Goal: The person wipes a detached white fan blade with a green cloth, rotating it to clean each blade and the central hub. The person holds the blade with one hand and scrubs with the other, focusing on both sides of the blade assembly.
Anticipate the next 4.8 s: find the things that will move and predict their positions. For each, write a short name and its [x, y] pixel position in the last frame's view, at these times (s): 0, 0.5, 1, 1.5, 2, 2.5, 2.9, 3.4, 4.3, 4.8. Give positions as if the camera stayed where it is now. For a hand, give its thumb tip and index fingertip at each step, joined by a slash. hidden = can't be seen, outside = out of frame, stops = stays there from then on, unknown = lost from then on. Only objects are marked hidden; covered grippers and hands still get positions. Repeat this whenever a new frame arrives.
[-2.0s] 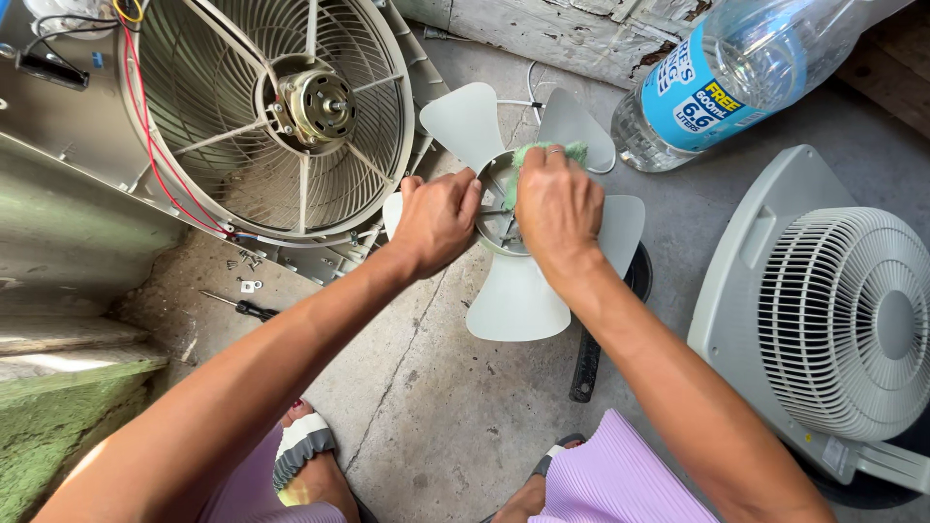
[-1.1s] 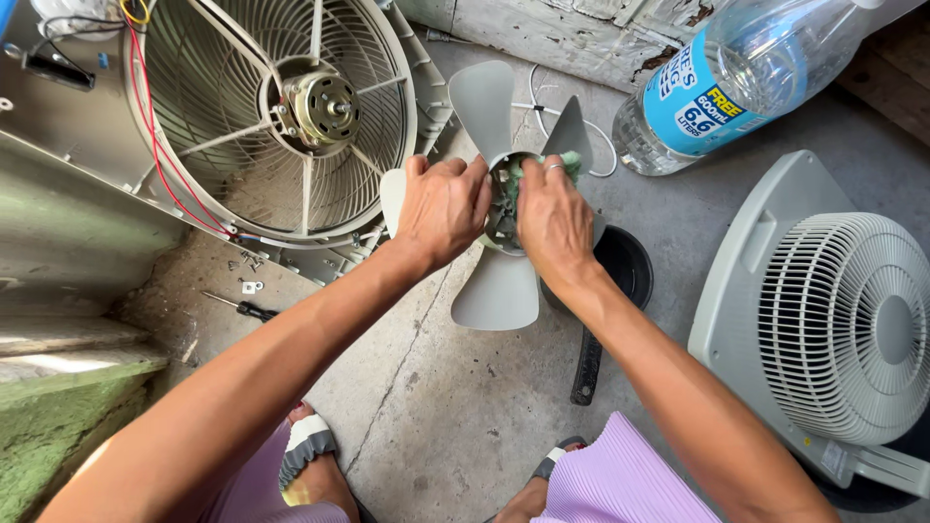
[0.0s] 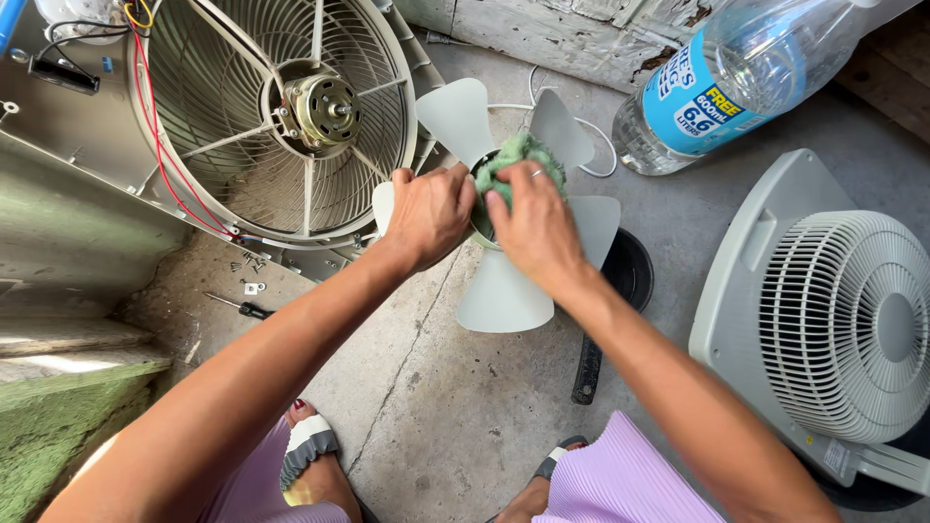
white five-blade fan propeller: [516, 202] [526, 203] [533, 209] [526, 266] [511, 238] [510, 208] [512, 222] [520, 259] [514, 201] [527, 204]
green cloth: [513, 169] [514, 175] [529, 180] [515, 173] [571, 111] [493, 211] [501, 223] [494, 193] [510, 193] [485, 199]
left hand: [467, 182]/[459, 199] [479, 181]/[472, 196] [484, 187]/[480, 204] [503, 242]/[491, 244] [480, 209]/[475, 226] [471, 188]/[462, 210] [476, 196]/[467, 212] [486, 233]/[478, 241] [466, 169]/[464, 190] [475, 173]/[473, 196]
right hand: [490, 191]/[503, 174] [511, 191]/[521, 157] [504, 207]/[514, 168] [528, 150]/[538, 132] [627, 76]/[628, 47] [495, 211]/[510, 189] [516, 219]/[511, 191] [499, 184]/[493, 162] [511, 187]/[515, 164] [483, 217]/[491, 196]

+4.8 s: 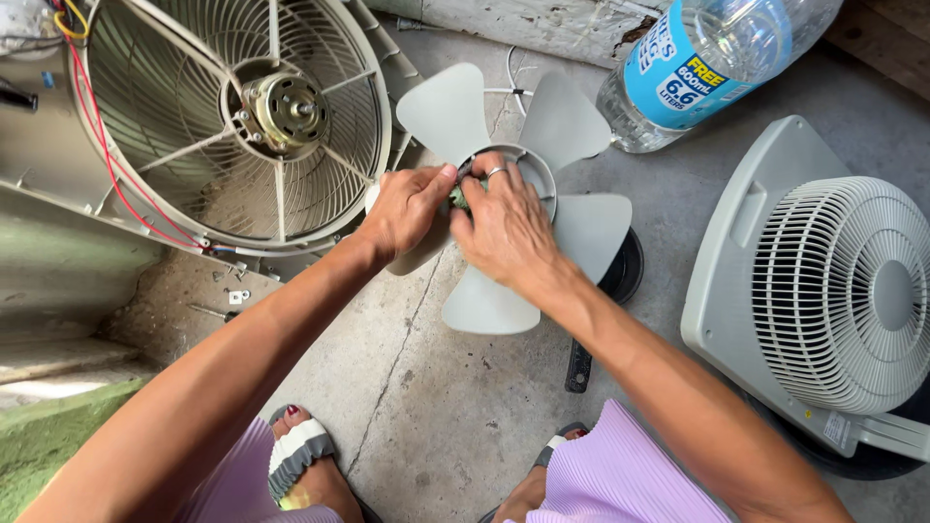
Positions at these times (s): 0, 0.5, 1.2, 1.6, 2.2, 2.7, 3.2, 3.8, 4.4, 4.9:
white five-blade fan propeller: [504, 196] [507, 188] [500, 194] [497, 174] [499, 192] [498, 200] [497, 202] [494, 192] [498, 187] [501, 178]
green cloth: [461, 195] [489, 181] [464, 209] [501, 163] [470, 192] [469, 214] [465, 204] [449, 205] [474, 179] [475, 178]
left hand: [447, 168]/[449, 192] [447, 153]/[452, 183] [449, 162]/[448, 189] [430, 137]/[454, 179] [442, 159]/[447, 186] [453, 184]/[450, 197] [451, 181]/[445, 198] [442, 173]/[441, 188] [434, 155]/[441, 181] [437, 162]/[448, 169]
right hand: [459, 213]/[467, 191] [492, 184]/[496, 164] [471, 210]/[462, 192] [513, 162]/[513, 160] [477, 209]/[465, 180] [483, 209]/[474, 200] [478, 196]/[466, 183] [467, 204]/[452, 187] [464, 164]/[482, 160] [468, 144]/[477, 142]

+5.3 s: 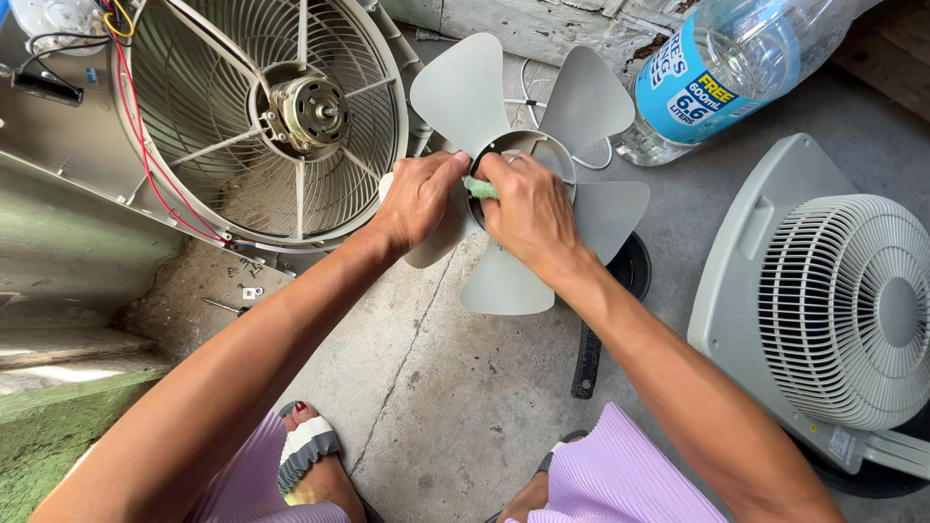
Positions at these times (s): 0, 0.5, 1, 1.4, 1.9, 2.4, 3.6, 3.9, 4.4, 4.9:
white five-blade fan propeller: [522, 185] [502, 179] [495, 183] [496, 199] [499, 184] [501, 179] [505, 191] [506, 193] [497, 212] [497, 208]
green cloth: [481, 189] [490, 198] [518, 182] [473, 217] [465, 193] [490, 188] [489, 202] [474, 228] [471, 256] [494, 215]
left hand: [459, 156]/[461, 176] [439, 153]/[444, 184] [433, 152]/[439, 191] [450, 164]/[448, 180] [454, 150]/[450, 174] [452, 145]/[445, 167] [464, 161]/[459, 182] [466, 160]/[455, 185] [462, 176]/[451, 194] [459, 172]/[448, 194]
right hand: [489, 193]/[486, 180] [480, 182]/[481, 175] [509, 146]/[501, 129] [492, 201]/[466, 193] [470, 195]/[471, 179] [475, 180]/[484, 162] [495, 203]/[486, 191] [493, 229]/[470, 212] [492, 240]/[465, 236] [495, 210]/[488, 210]

